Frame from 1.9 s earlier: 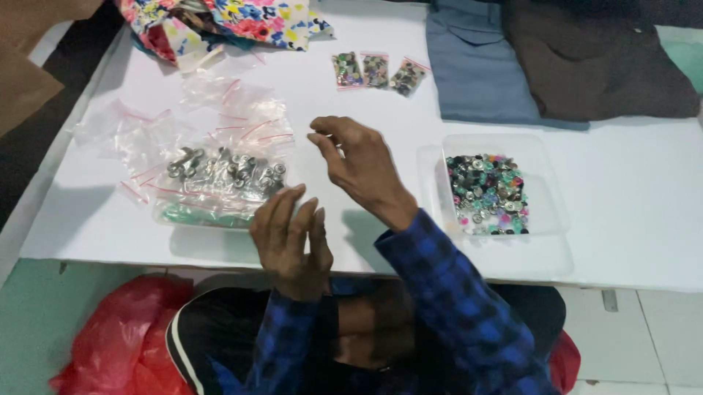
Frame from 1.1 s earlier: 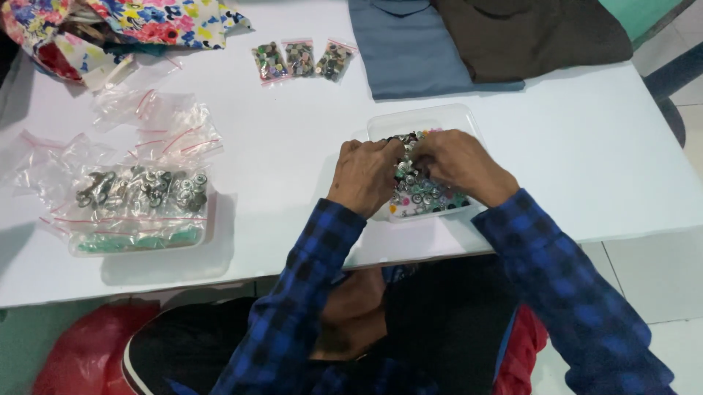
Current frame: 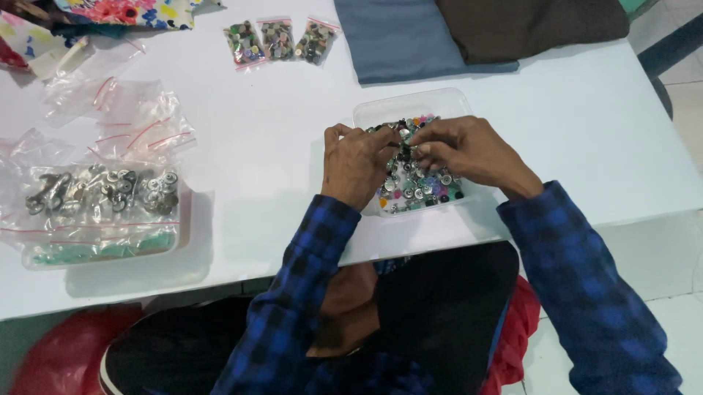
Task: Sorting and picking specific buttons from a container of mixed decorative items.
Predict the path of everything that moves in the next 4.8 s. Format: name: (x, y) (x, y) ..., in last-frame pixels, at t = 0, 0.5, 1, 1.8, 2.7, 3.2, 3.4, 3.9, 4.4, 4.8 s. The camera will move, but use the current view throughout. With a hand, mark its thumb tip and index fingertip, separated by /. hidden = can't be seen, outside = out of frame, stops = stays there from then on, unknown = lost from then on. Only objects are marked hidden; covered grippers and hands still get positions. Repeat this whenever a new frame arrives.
dark round button: hidden (404, 145) (374, 153) (290, 205) stops
dark brown round button: (411, 147) (415, 145) (385, 154) (299, 204) stops
left hand: (390, 148)/(394, 144) (399, 152)/(406, 148) (370, 157)/(367, 150) (281, 209)/(283, 205) (393, 171)/(394, 159) (388, 155)/(397, 142) (382, 145)/(390, 134) (388, 153)/(400, 146) (387, 158)/(393, 149) (398, 167)/(399, 155)
right hand: (423, 150)/(408, 145) (425, 152)/(410, 140) (389, 157)/(382, 143) (296, 207)/(296, 198) (412, 176)/(385, 158) (439, 152)/(427, 150) (415, 169)/(406, 173) (424, 174)/(417, 175) (426, 162)/(415, 157) (415, 158)/(408, 143)

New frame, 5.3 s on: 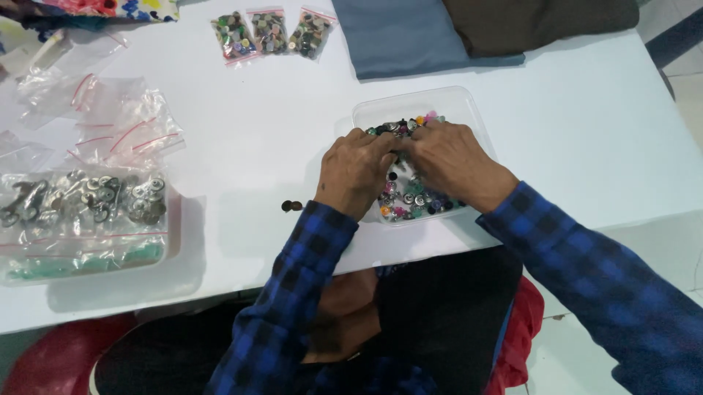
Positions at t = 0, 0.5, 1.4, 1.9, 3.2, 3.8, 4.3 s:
dark round button: hidden hidden (287, 222) (272, 217) (293, 214) stops
dark brown round button: hidden (416, 155) (311, 242) (282, 215) (305, 213) stops
left hand: (392, 156)/(395, 151) (390, 153)/(393, 151) (281, 220)/(277, 220) (269, 223)/(263, 214) (391, 170)/(397, 169) (391, 161)/(403, 157) (388, 169)/(401, 155)
right hand: (416, 157)/(412, 153) (426, 152)/(412, 148) (317, 248)/(310, 239) (286, 215)/(284, 211) (432, 182)/(429, 177) (430, 177)/(420, 171) (427, 188)/(431, 185)

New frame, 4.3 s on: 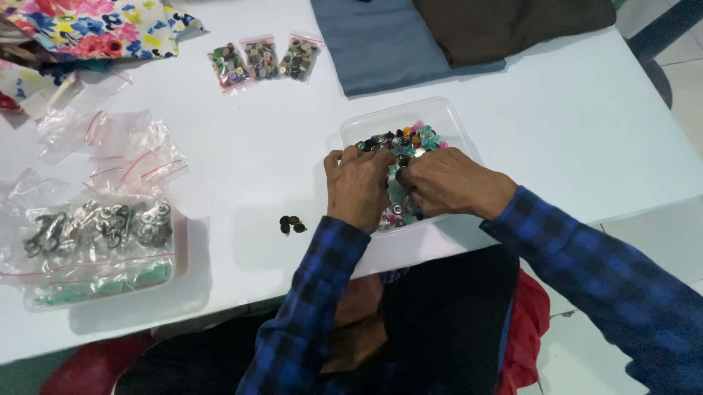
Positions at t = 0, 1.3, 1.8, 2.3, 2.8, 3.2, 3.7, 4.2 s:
left hand: (379, 181)/(390, 167) (373, 174)/(389, 137) (372, 162)/(386, 136) (360, 144)/(371, 125) (368, 163)/(375, 132) (365, 159)/(380, 130) (371, 157)/(381, 135) (363, 159)/(385, 140)
right hand: (416, 197)/(421, 194) (416, 187)/(404, 179) (403, 192)/(408, 189) (392, 194)/(397, 194) (386, 191)/(390, 189) (395, 179)/(396, 179) (393, 172)/(390, 178) (406, 165)/(393, 166)

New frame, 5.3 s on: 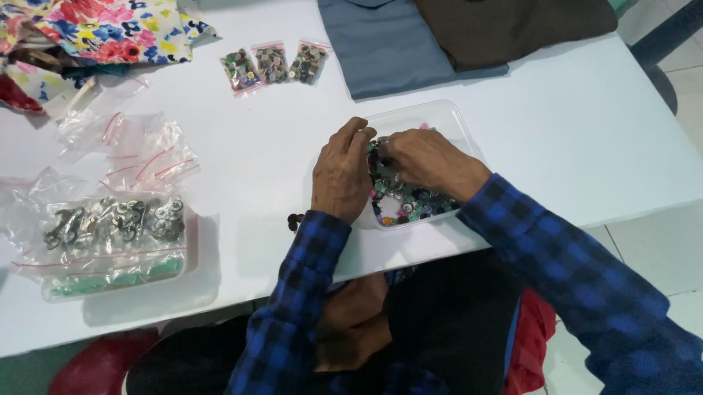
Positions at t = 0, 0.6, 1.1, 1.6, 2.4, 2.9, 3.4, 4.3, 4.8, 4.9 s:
left hand: (360, 148)/(373, 136) (358, 148)/(369, 128) (365, 149)/(372, 128) (375, 153)/(377, 150) (371, 143)/(372, 136) (373, 144)/(373, 138) (374, 146)/(376, 140) (364, 137)/(366, 135) stops
right hand: (397, 173)/(392, 162) (373, 163)/(369, 153) (392, 151)/(386, 148) (390, 147)/(383, 148) (394, 144)/(385, 138) (397, 147)/(385, 143) (391, 152)/(385, 151) (410, 161)/(396, 166) (396, 143)/(377, 138) (389, 150)/(374, 151)

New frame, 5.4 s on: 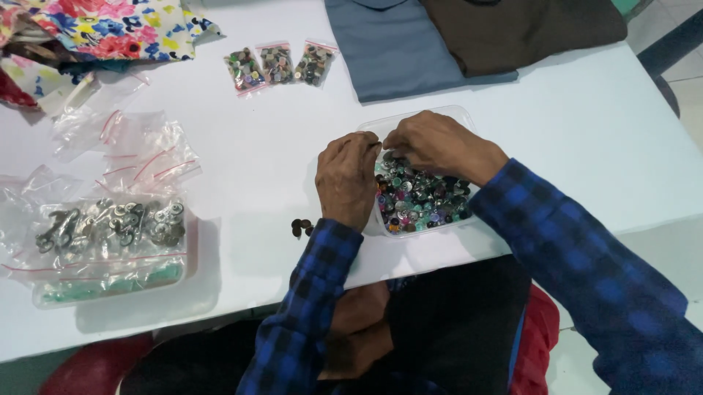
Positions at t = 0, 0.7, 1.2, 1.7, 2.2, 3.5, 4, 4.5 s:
dark round button: (376, 144) (390, 142) (385, 130) (326, 186) (298, 247) (299, 238) stops
dark brown round button: hidden (396, 144) (391, 135) (327, 192) (312, 247) (309, 240) stops
left hand: (375, 146)/(375, 145) (384, 144)/(386, 141) (382, 139)/(382, 135) (307, 198)/(307, 199) (286, 254)/(284, 255) (296, 253)/(283, 242) (396, 213)/(404, 206) (406, 175)/(413, 170)
right hand: (399, 149)/(393, 152) (399, 147)/(394, 143) (387, 154)/(385, 127) (318, 209)/(313, 186) (315, 248)/(304, 249) (313, 250)/(311, 230) (470, 186)/(462, 181) (444, 176)/(433, 160)

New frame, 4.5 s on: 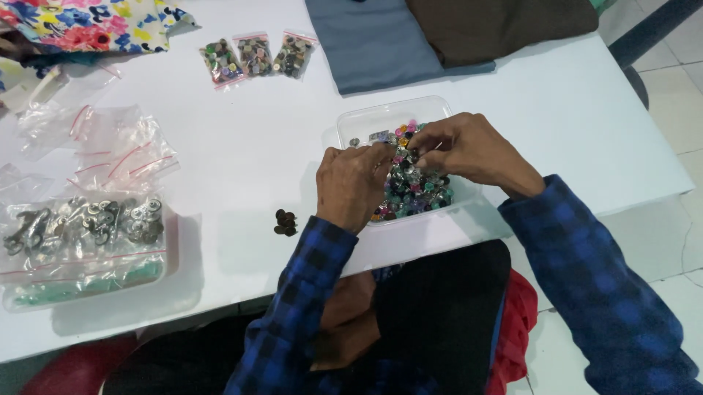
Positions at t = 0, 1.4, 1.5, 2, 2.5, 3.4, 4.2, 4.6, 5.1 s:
dark round button: hidden hidden hidden hidden (386, 149) (252, 255) (261, 249) (264, 251) (255, 258)
dark brown round button: hidden hidden hidden hidden (393, 147) (281, 249) (283, 246) (283, 250) (272, 258)
left hand: (385, 164)/(392, 160) (388, 160)/(395, 157) (388, 161)/(395, 158) (392, 164)/(398, 160) (386, 159)/(394, 155) (257, 249)/(261, 248) (274, 247)/(264, 237) (277, 250)/(265, 236) (234, 232)/(232, 219)
right hand: (421, 164)/(411, 149) (451, 159)/(442, 161) (454, 165)/(454, 169) (425, 151)/(413, 146) (395, 154)/(387, 139) (290, 244)/(281, 242) (290, 243)/(286, 224) (288, 245)/(286, 225) (280, 238)/(277, 223)

